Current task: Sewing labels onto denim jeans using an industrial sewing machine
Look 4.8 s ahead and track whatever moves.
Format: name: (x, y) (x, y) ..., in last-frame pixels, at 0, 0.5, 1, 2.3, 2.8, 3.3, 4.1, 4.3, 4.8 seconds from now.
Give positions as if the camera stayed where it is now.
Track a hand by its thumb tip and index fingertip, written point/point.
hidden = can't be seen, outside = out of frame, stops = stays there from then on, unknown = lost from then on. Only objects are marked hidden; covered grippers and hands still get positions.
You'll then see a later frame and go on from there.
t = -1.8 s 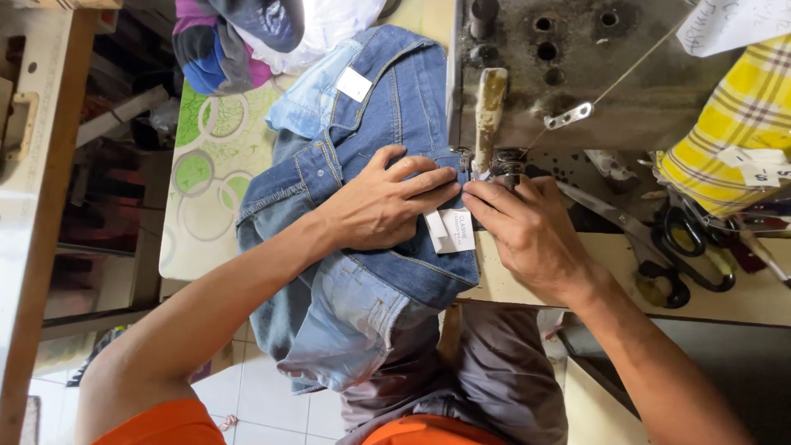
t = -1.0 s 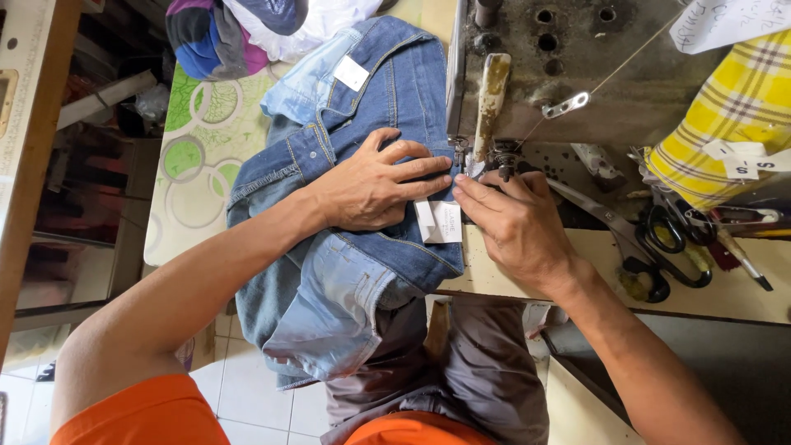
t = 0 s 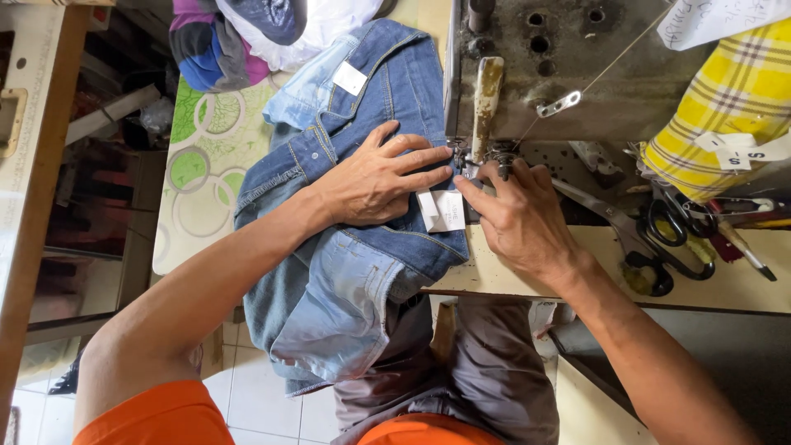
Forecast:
blue denim jeans: (350, 204) (354, 201) (353, 201) (356, 208) (355, 209) (341, 229) (305, 279) (313, 272) (325, 259)
large scissors with yellow-wrapped handle: (618, 224) (618, 224) (618, 224) (618, 224) (618, 224) (618, 224) (562, 227) (510, 254) (489, 244)
left hand: (403, 191)/(450, 171) (405, 186)/(452, 164) (410, 185)/(452, 170) (405, 169)/(448, 154) (403, 169)/(446, 153) (390, 210)/(422, 183) (338, 211)/(353, 193) (339, 187)/(346, 170) (351, 185)/(358, 175)

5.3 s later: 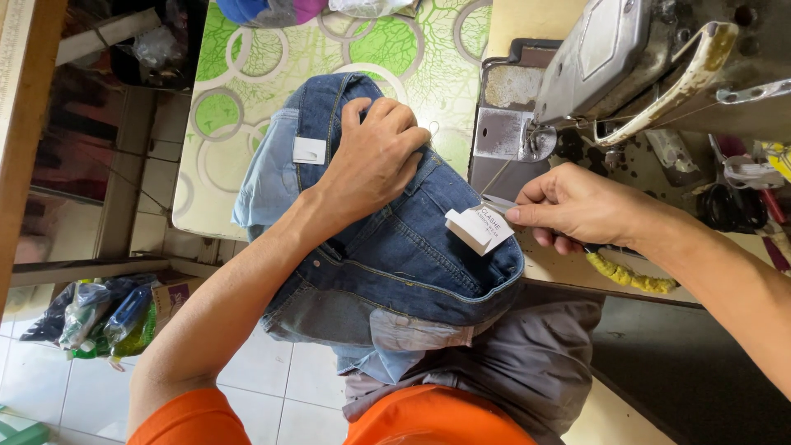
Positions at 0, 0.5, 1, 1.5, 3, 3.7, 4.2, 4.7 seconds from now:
blue denim jeans: (377, 230) (377, 229) (377, 230) (378, 230) (368, 236) (364, 246) stops
large scissors with yellow-wrapped handle: (564, 232) (563, 231) (562, 231) (572, 198) (513, 184) (533, 195) (510, 191) (474, 200)
left hand: (415, 154)/(423, 143) (417, 153)/(425, 144) (416, 152)/(424, 144) (417, 153)/(423, 146) (422, 136)/(403, 137) (432, 145)/(423, 136) (433, 157)/(425, 150) (408, 152)/(404, 141)
right hand: (505, 216)/(519, 232) (504, 213)/(516, 228) (506, 213)/(515, 226) (508, 203)/(515, 215) (451, 171)/(465, 185) (481, 183)/(484, 196) (465, 186)/(458, 183) (424, 185)/(422, 184)

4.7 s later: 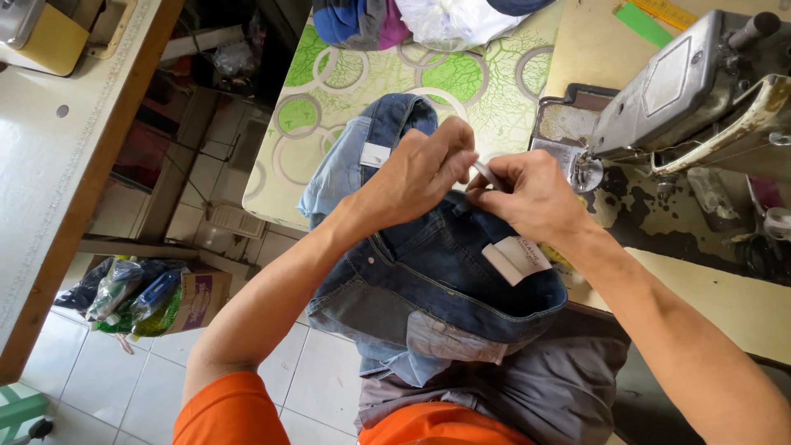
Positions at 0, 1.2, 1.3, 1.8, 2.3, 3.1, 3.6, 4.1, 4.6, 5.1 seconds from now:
blue denim jeans: (420, 245) (394, 259) (395, 262) (400, 258) (409, 260) (410, 262) (413, 258) (409, 256) (414, 261) (415, 263)
large scissors with yellow-wrapped handle: (525, 216) (551, 313) (545, 318) (542, 324) (693, 263) (689, 255) stops
left hand: (476, 164)/(473, 155) (427, 203)/(428, 196) (425, 200)/(418, 188) (420, 198)/(413, 175) (423, 199)/(422, 179) (442, 220)/(416, 183) (451, 205)/(422, 165) (444, 245)/(425, 216) (446, 258)/(435, 233) (455, 248)/(442, 234)
right hand: (477, 199)/(475, 198) (492, 282)/(480, 262) (483, 291)/(474, 272) (469, 299)/(486, 302) (627, 211)/(657, 203) (473, 259)/(480, 268) (448, 289)/(495, 246) (494, 266)/(497, 254) (473, 263)/(477, 273) (475, 255)/(487, 249)

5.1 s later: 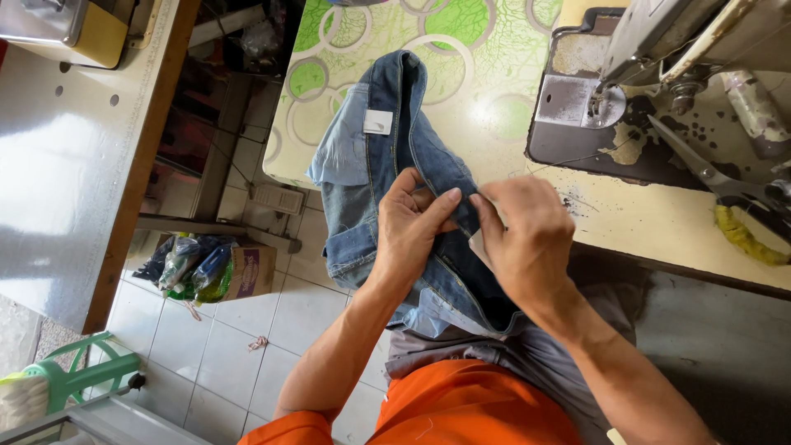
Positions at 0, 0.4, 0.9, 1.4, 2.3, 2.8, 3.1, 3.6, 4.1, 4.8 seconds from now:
blue denim jeans: (414, 208) (422, 200) (448, 199) (448, 187) (484, 172) (483, 168) (484, 169) (486, 165) (502, 142) (501, 132)
left hand: (454, 191)/(443, 179) (468, 166)/(483, 162) (515, 175)/(522, 146) (513, 170)/(527, 138) (570, 151)/(592, 110) (568, 150)/(581, 113) (572, 144)/(597, 111) (551, 140)/(576, 100) (582, 90)/(615, 58) (599, 74)/(638, 46)
right hand: (472, 196)/(485, 189) (508, 201)/(514, 188) (544, 194)/(568, 199) (550, 200)/(535, 191) (631, 138)/(621, 135) (606, 140)/(610, 140) (617, 102)/(637, 123) (578, 184)/(573, 152) (600, 157)/(603, 123) (596, 141)/(607, 105)

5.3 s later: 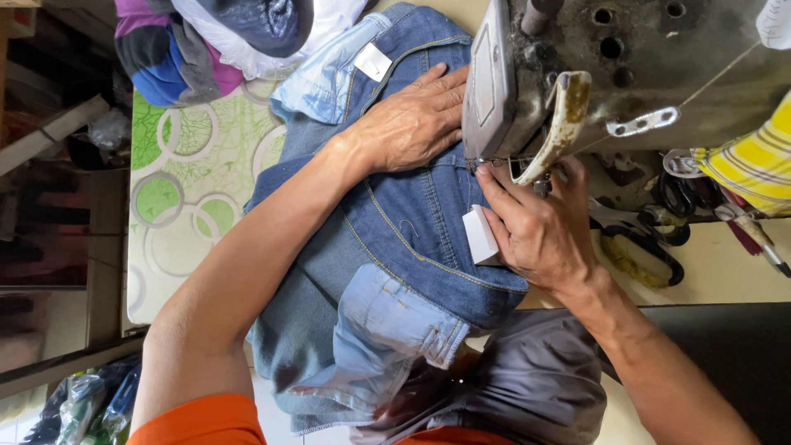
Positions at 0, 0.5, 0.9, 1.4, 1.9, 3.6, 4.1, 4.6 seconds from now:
left hand: (465, 133)/(490, 103) (457, 159)/(450, 149) (460, 172)/(452, 157) (461, 160)/(453, 157) (435, 180)/(459, 168) (439, 180)/(468, 190) (440, 178)/(472, 184) (442, 182)/(465, 186)

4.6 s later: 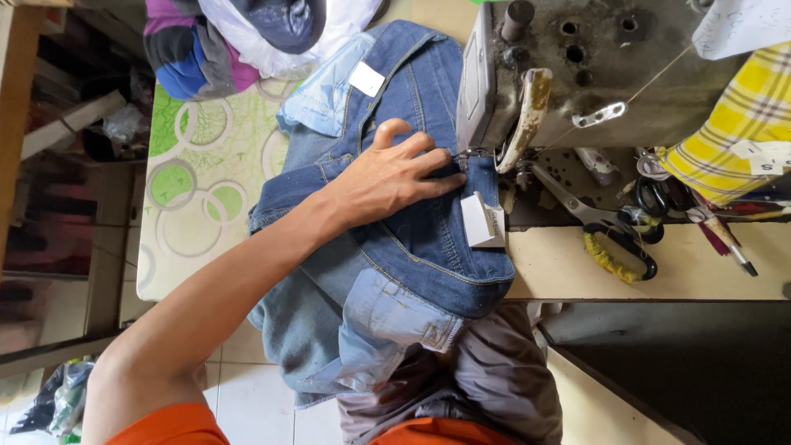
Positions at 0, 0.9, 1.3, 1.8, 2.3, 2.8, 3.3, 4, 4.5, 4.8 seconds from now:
left hand: (437, 175)/(457, 179) (429, 215)/(453, 199) (425, 215)/(450, 188) (418, 212)/(451, 185) (420, 213)/(456, 184) (418, 208)/(453, 183) (418, 205)/(453, 180) (420, 199)/(459, 188) (421, 199)/(454, 191) (420, 199)/(450, 187)
right hand: (689, 398)/(666, 359) (460, 239)/(470, 196) (458, 236)/(469, 191) (448, 236)/(466, 196) (449, 237)/(467, 196) (446, 238)/(466, 196) (448, 235)/(468, 194) (450, 231)/(467, 193) (451, 236)/(467, 192) (454, 231)/(467, 185)

